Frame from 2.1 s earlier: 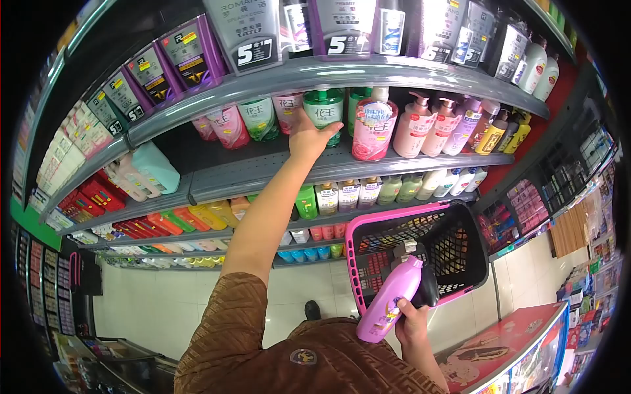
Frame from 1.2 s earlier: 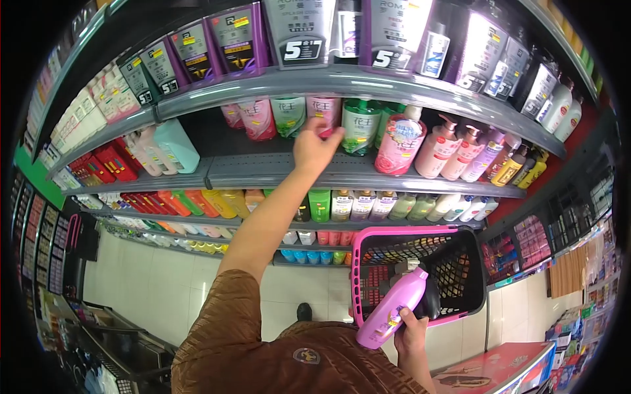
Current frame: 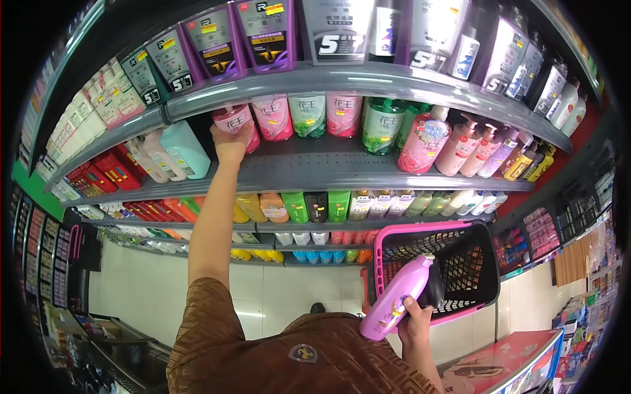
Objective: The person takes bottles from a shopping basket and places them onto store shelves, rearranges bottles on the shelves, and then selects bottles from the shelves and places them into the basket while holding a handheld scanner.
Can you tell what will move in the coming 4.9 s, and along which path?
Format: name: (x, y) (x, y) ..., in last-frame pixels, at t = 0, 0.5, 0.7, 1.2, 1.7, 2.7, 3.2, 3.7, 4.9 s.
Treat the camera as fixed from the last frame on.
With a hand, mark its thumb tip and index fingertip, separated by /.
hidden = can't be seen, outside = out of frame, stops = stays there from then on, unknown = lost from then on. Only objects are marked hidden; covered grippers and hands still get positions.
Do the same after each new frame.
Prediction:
purple shampoo bottle: (397, 297) (415, 300) (424, 303) (431, 304) (423, 305) (392, 302) (391, 292) (394, 290) (382, 283)
black handheld barcode scanner: (433, 287) (450, 285) (458, 290) (464, 292) (458, 294) (431, 299) (429, 282) (430, 276) (419, 269)
pink pump bottle: (237, 128) (332, 137) (370, 138) (389, 139) stops
green pump bottle: hidden hidden hidden hidden hidden hidden (227, 131) (321, 127) (351, 120)
left hand: (253, 124)/(227, 115) (347, 146)/(322, 130) (383, 148)/(358, 126) (404, 153)/(374, 129) (295, 113)/(263, 104) (251, 94)/(242, 87) (240, 129)/(217, 121) (328, 136)/(308, 119) (293, 118)/(261, 107)
right hand: (405, 299)/(412, 281) (426, 299)/(430, 278) (435, 302)/(438, 284) (439, 304)/(442, 285) (434, 306)/(439, 288) (401, 304)/(415, 288) (403, 293)/(411, 277) (403, 289)/(408, 270) (392, 281)/(396, 263)

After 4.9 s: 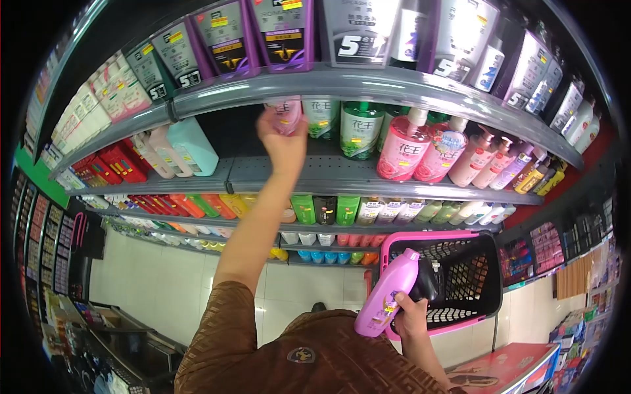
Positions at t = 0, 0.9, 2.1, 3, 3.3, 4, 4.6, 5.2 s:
purple shampoo bottle: (387, 294) (395, 294) (393, 299) (402, 300) (404, 301) (390, 302) (410, 312) (387, 286)
black handheld barcode scanner: (426, 282) (433, 282) (432, 290) (440, 288) (443, 287) (430, 293) (448, 301) (426, 274)
pink pump bottle with round tag: (284, 115) (319, 130) stops
green pump bottle: (321, 116) (321, 116) hidden (326, 141) (352, 141) (363, 142) stops
pink pump bottle with round tag: hidden hidden hidden (291, 105) (291, 105) (291, 105) (291, 105) (269, 110)
left hand: (306, 119)/(273, 106) (333, 140)/(306, 118) (291, 100)/(283, 87) (338, 157)/(314, 132) (365, 156)/(339, 133) (370, 159)/(343, 135) (360, 164)/(339, 144) (280, 106)/(268, 101)

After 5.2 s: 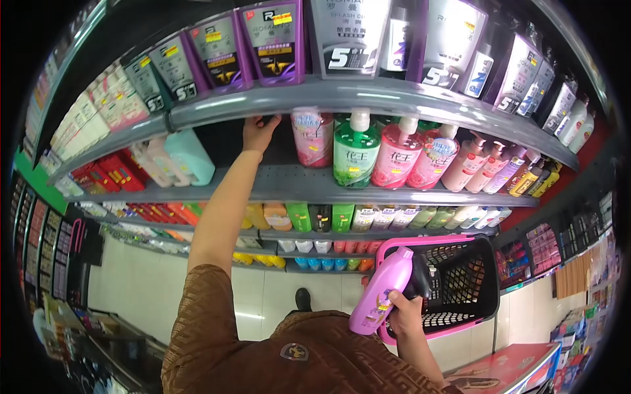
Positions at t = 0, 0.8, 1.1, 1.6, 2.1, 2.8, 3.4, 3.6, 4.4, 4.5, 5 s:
purple shampoo bottle: (382, 292) (376, 283) (384, 295) (400, 307) (400, 306) (391, 307) (388, 308) (392, 311) (391, 327) (383, 329) (338, 336)
black handheld barcode scanner: (420, 279) (417, 272) (422, 279) (438, 293) (439, 294) (431, 294) (428, 294) (432, 297) (427, 314) (418, 317) (375, 327)
pink pump bottle with round tag: (264, 120) (260, 132) (281, 148) (310, 151) stops
left hand: (275, 116)/(263, 111) (271, 127)/(257, 113) (291, 158)/(272, 138) (322, 164)/(299, 143) (329, 148)/(292, 111) (331, 158)/(286, 131) (331, 164)/(279, 131) (316, 159)/(270, 125) (394, 342)/(400, 313) (389, 343)/(396, 313) (342, 351)/(347, 320)
right hand: (390, 292)/(393, 271) (383, 285)/(392, 263) (390, 296)/(396, 272) (405, 309)/(412, 288) (407, 310)/(415, 287) (398, 310)/(405, 289) (395, 310)/(403, 288) (399, 314)/(406, 290) (397, 328)/(408, 305) (389, 330)/(400, 306) (342, 337)/(357, 316)

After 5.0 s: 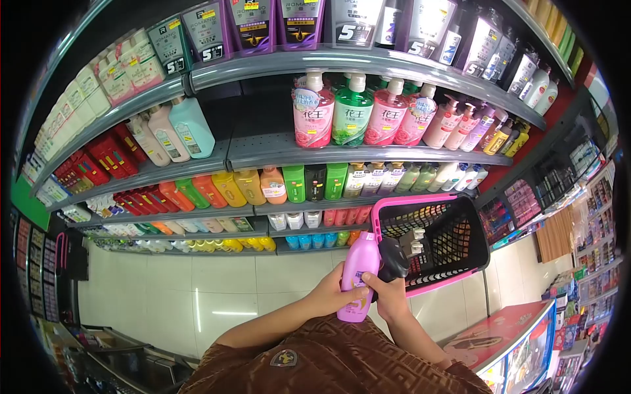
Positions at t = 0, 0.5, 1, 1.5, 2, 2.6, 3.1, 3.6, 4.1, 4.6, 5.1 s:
purple shampoo bottle: (359, 278) (338, 265) (391, 261) (422, 263) (405, 259) (237, 153) (277, 116) stops
black handheld barcode scanner: (392, 261) (395, 277) (438, 301) (451, 294) (446, 285) (381, 268) (368, 259) (371, 256) (471, 248) (500, 259) (500, 254)
left hand: (366, 291)/(363, 263) (331, 258)/(346, 252) (374, 259)/(416, 239) (414, 261)/(442, 241) (399, 266)/(414, 239) (264, 158)/(236, 142) (290, 125)/(273, 114) (288, 128)/(267, 105) (381, 219)/(382, 215) (420, 249)/(415, 242) (419, 246)/(415, 244)
right hand: (364, 276)/(373, 254) (381, 285)/(375, 275) (433, 330)/(430, 294) (450, 320)/(444, 292) (449, 310)/(438, 292) (378, 295)/(375, 281) (359, 285)/(359, 271) (363, 280)/(363, 268) (477, 256)/(460, 247) (503, 263)/(490, 261) (501, 255)/(492, 256)

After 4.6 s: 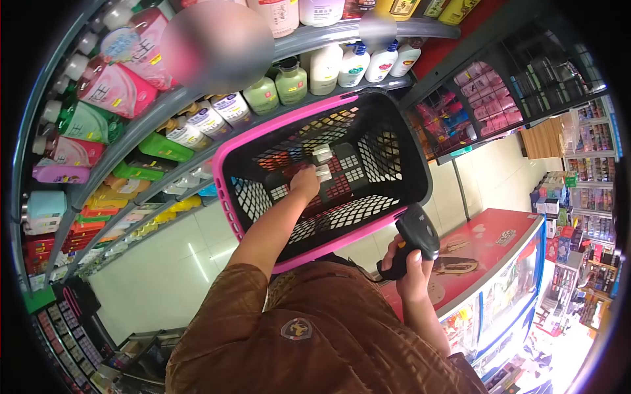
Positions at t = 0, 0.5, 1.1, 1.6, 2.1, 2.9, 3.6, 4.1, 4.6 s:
black handheld barcode scanner: (415, 236) (424, 217) (366, 215) (342, 258) (326, 299) (334, 297) (277, 303) (186, 303) (162, 295)
cream square pump bottle: (319, 174) (317, 178) (291, 195) (260, 193) (232, 218) (178, 225) (143, 252) (111, 276) (118, 262)
left hand: (322, 180)/(315, 170) (315, 178)/(310, 176) (202, 150)/(220, 163) (216, 196)/(256, 172) (179, 229)/(243, 186) (190, 274)/(201, 203) (137, 296)/(150, 230) (99, 287)/(113, 265) (119, 305)/(107, 254)
right hand: (416, 253)/(400, 233) (421, 226)/(410, 217) (334, 271)/(334, 213) (317, 307)/(315, 257) (323, 349)/(321, 280) (328, 349)/(319, 284) (280, 351)/(272, 303) (186, 342)/(195, 293) (154, 313)/(152, 274)

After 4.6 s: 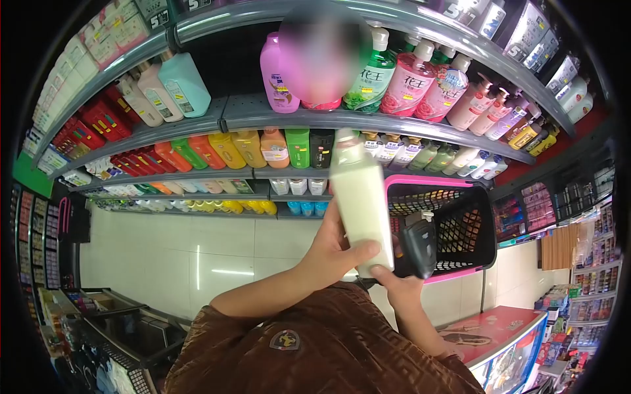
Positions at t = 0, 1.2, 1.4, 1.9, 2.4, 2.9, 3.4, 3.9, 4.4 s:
black handheld barcode scanner: (418, 248) (413, 248) (416, 248) (415, 244) (439, 250) (495, 263) (505, 270) (500, 242) (486, 242)
cream square pump bottle: (361, 205) (243, 74) (246, 72) stops
cream square pump bottle: (421, 217) (421, 217) (421, 217) (421, 217) (421, 217) (421, 217) (422, 217) (473, 220) (453, 227)
left hand: (370, 241)/(353, 190) (261, 96)/(239, 71) (261, 94)/(247, 70) (260, 95)/(247, 68) (288, 156)/(289, 149) (440, 220)/(438, 215) (424, 217)/(421, 214) (473, 199)/(466, 198) (450, 202)/(432, 184)
right hand: (369, 270)/(393, 232) (396, 250)/(400, 245) (398, 251)/(403, 246) (399, 249)/(401, 243) (428, 254)/(426, 252) (488, 263)/(485, 263) (499, 271)/(497, 270) (492, 251)/(492, 243) (466, 266)/(468, 243)

